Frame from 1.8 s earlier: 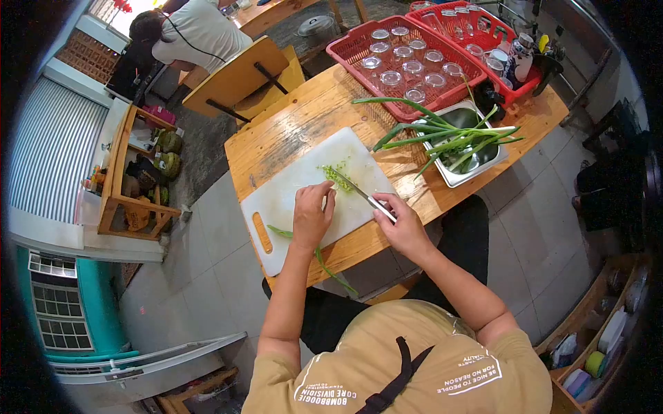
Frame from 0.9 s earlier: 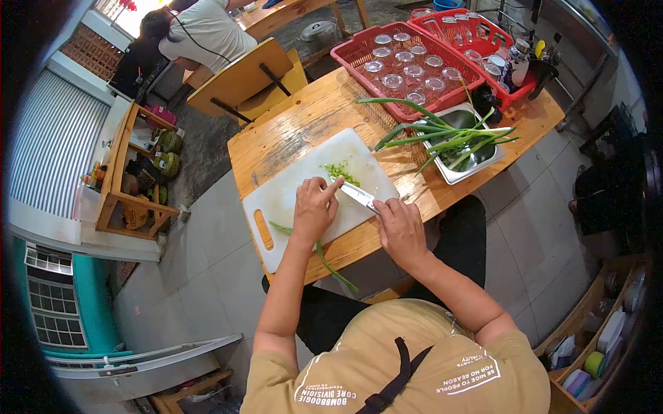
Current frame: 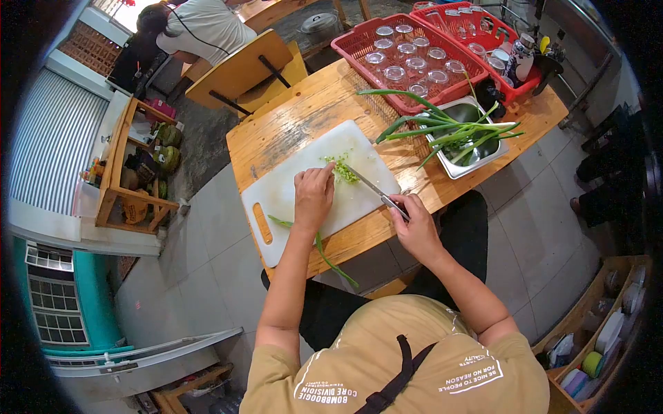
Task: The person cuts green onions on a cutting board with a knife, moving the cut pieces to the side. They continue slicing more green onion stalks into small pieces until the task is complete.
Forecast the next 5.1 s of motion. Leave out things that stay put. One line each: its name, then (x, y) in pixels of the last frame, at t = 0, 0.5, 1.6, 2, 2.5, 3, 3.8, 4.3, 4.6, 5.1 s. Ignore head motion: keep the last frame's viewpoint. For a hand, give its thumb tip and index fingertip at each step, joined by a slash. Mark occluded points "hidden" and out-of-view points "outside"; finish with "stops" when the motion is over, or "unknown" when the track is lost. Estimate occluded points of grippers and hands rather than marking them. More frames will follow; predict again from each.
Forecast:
kitchen knife: (378, 193) (379, 204) (357, 211) (348, 217) (347, 215) (338, 205) (344, 214) (342, 210) (348, 218) (347, 218)
forked green onion stalk: (317, 236) (307, 214) (308, 206) (311, 203) stops
left hand: (335, 173)/(333, 169) (320, 205)/(312, 196) (326, 196)/(321, 192) stops
right hand: (392, 207)/(394, 196) (389, 215)/(390, 204) (367, 231)/(365, 208) (358, 237)/(352, 211) (357, 236)/(352, 211) (349, 227)/(344, 203) (353, 234)/(348, 212) (350, 231)/(347, 207) (357, 238)/(353, 214) (354, 238)/(351, 214)

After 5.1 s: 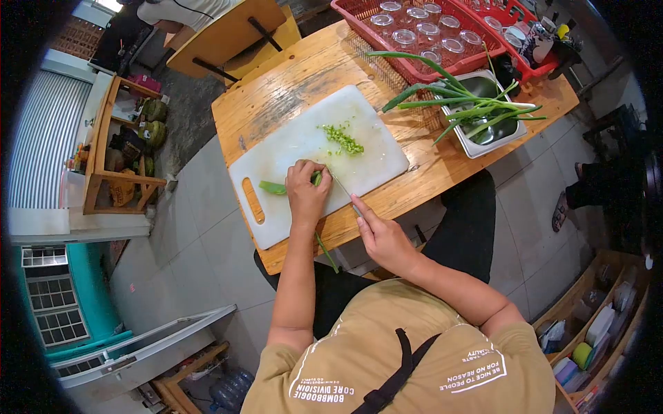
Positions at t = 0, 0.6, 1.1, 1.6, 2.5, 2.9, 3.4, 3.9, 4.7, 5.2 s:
kitchen knife: (350, 197) (345, 190) (348, 197) (351, 197) (340, 190) (339, 187) (337, 185) (345, 190) (341, 194) (339, 191)
right hand: (359, 220)/(355, 191) (355, 212)/(349, 187) (358, 219)/(352, 193) (363, 224)/(359, 197) (349, 210)/(345, 184) (349, 208)/(345, 185) (347, 207)/(342, 182) (351, 209)/(348, 186) (350, 216)/(345, 191) (347, 212)/(343, 189)

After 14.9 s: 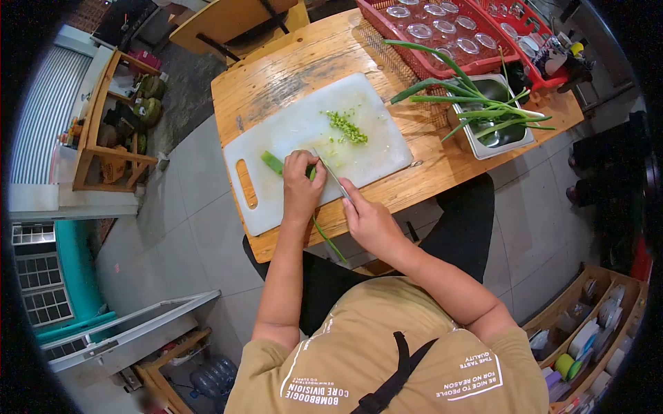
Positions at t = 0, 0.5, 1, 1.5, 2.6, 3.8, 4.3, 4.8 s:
kitchen knife: (338, 182) (345, 188) (340, 189) (338, 185) (336, 184) (347, 186) (352, 190) (354, 189)
forked green onion stalk: (308, 176) (307, 177) (307, 177) (307, 177) (308, 178) (309, 179) (311, 182) (293, 179)
left hand: (319, 161)/(315, 161) (318, 162)/(313, 162) (318, 162)/(313, 161) (319, 163)/(315, 162) (317, 164)/(314, 161) (323, 165)/(318, 161) (322, 175)/(311, 169) (302, 169)/(294, 166)
right hand: (347, 203)/(343, 179) (353, 208)/(350, 182) (349, 211)/(346, 184) (346, 207)/(344, 184) (342, 201)/(339, 179) (355, 204)/(352, 182) (358, 208)/(355, 184) (362, 208)/(359, 185)

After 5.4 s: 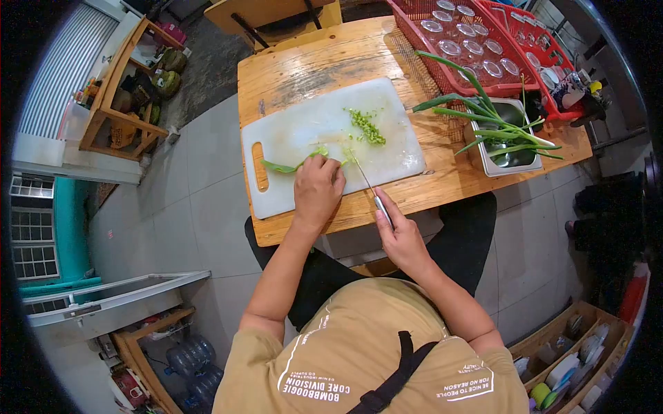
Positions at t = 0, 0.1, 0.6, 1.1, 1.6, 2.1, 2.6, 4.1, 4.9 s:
kitchen knife: (373, 191) (372, 193) (367, 196) (361, 188) (359, 182) (362, 191) (357, 182) (362, 190) (364, 187)
right hand: (377, 210)/(377, 187) (377, 211)/(376, 187) (373, 216)/(373, 187) (366, 210)/(366, 181) (365, 203)/(365, 175) (368, 211)/(366, 185) (364, 204)/(364, 179) (366, 209)/(367, 183) (369, 206)/(369, 180)

